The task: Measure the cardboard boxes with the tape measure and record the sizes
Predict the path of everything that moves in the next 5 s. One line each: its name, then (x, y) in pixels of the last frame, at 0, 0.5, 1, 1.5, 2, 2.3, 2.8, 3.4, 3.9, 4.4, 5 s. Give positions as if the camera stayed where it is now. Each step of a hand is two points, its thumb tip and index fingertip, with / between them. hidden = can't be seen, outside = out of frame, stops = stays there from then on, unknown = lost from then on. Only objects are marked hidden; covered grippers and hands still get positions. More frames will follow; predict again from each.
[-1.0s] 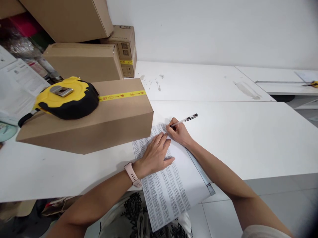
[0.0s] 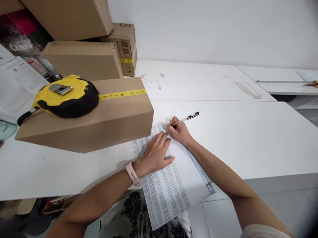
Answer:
black and clear pen: (183, 120) (183, 120) (183, 119) (183, 120) (183, 119) (184, 120) (184, 119) (184, 119) (187, 119) (179, 134) (173, 139)
right hand: (167, 126)/(171, 128) (167, 126)/(171, 128) (167, 126)/(171, 128) (167, 125)/(172, 127) (168, 126)/(172, 128) (168, 126)/(172, 127) (168, 126)/(172, 127) (168, 126)/(172, 127) (169, 122)/(173, 125) (175, 125)/(165, 122) (178, 123)/(174, 115)

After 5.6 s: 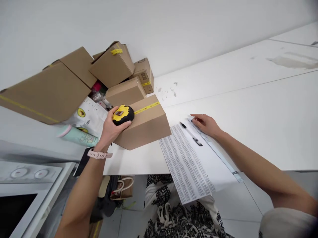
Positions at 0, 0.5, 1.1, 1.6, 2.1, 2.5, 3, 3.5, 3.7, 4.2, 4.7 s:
yellow and black tape measure: (123, 115) (111, 125) (92, 140) (89, 186) (132, 210) (102, 196) (91, 175) (89, 178) (91, 178) stops
cardboard box with yellow tape stripe: (142, 123) (142, 123) (140, 128) (141, 160) (141, 160) (141, 160) (141, 160) (138, 160) (133, 158) stops
right hand: (193, 121)/(190, 116) (196, 119)/(191, 115) (156, 103)/(156, 100) (199, 150)/(201, 130) (147, 171)/(147, 180) (169, 128)/(173, 136) (174, 113)/(172, 117) (169, 117)/(170, 117) (166, 118)/(165, 117) stops

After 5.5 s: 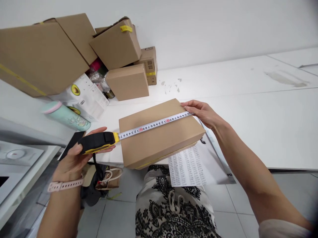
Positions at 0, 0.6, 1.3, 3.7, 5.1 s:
yellow and black tape measure: (98, 142) (98, 149) (98, 149) hidden (115, 209)
left hand: (82, 144)/(105, 130) (79, 153)/(103, 142) (82, 148)/(98, 138) unknown
right hand: (185, 107)/(183, 107) (183, 108)/(182, 107) (182, 106)/(177, 103) (157, 98)/(162, 100) (206, 111)/(201, 112)

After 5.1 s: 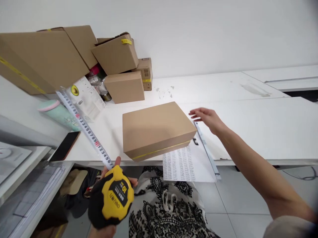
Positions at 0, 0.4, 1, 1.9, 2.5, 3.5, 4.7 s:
yellow and black tape measure: (112, 198) (122, 184) (144, 153) (172, 161) (175, 159) (173, 160) (165, 146)
cardboard box with yellow tape stripe: (157, 130) (157, 128) (155, 112) stops
right hand: (193, 111)/(190, 113) (193, 126)/(185, 114) (170, 89)/(169, 81) (156, 92)/(160, 91) (156, 91)/(160, 91) (157, 92)/(161, 91) (159, 91)/(161, 90)

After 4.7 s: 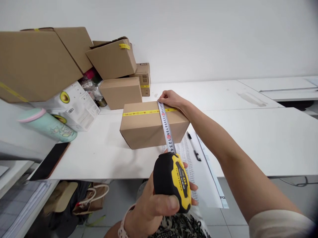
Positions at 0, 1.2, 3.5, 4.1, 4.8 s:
yellow and black tape measure: (172, 180) (173, 180) hidden (143, 119) (140, 119)
black and clear pen: (194, 147) (194, 147) (194, 145) (214, 136) (207, 130)
left hand: (179, 200)/(179, 161) (181, 199)/(184, 167) unknown
right hand: (159, 102)/(162, 101) (158, 101)/(162, 100) (192, 144)/(190, 140) (210, 128)/(205, 133) (192, 129)/(194, 131)

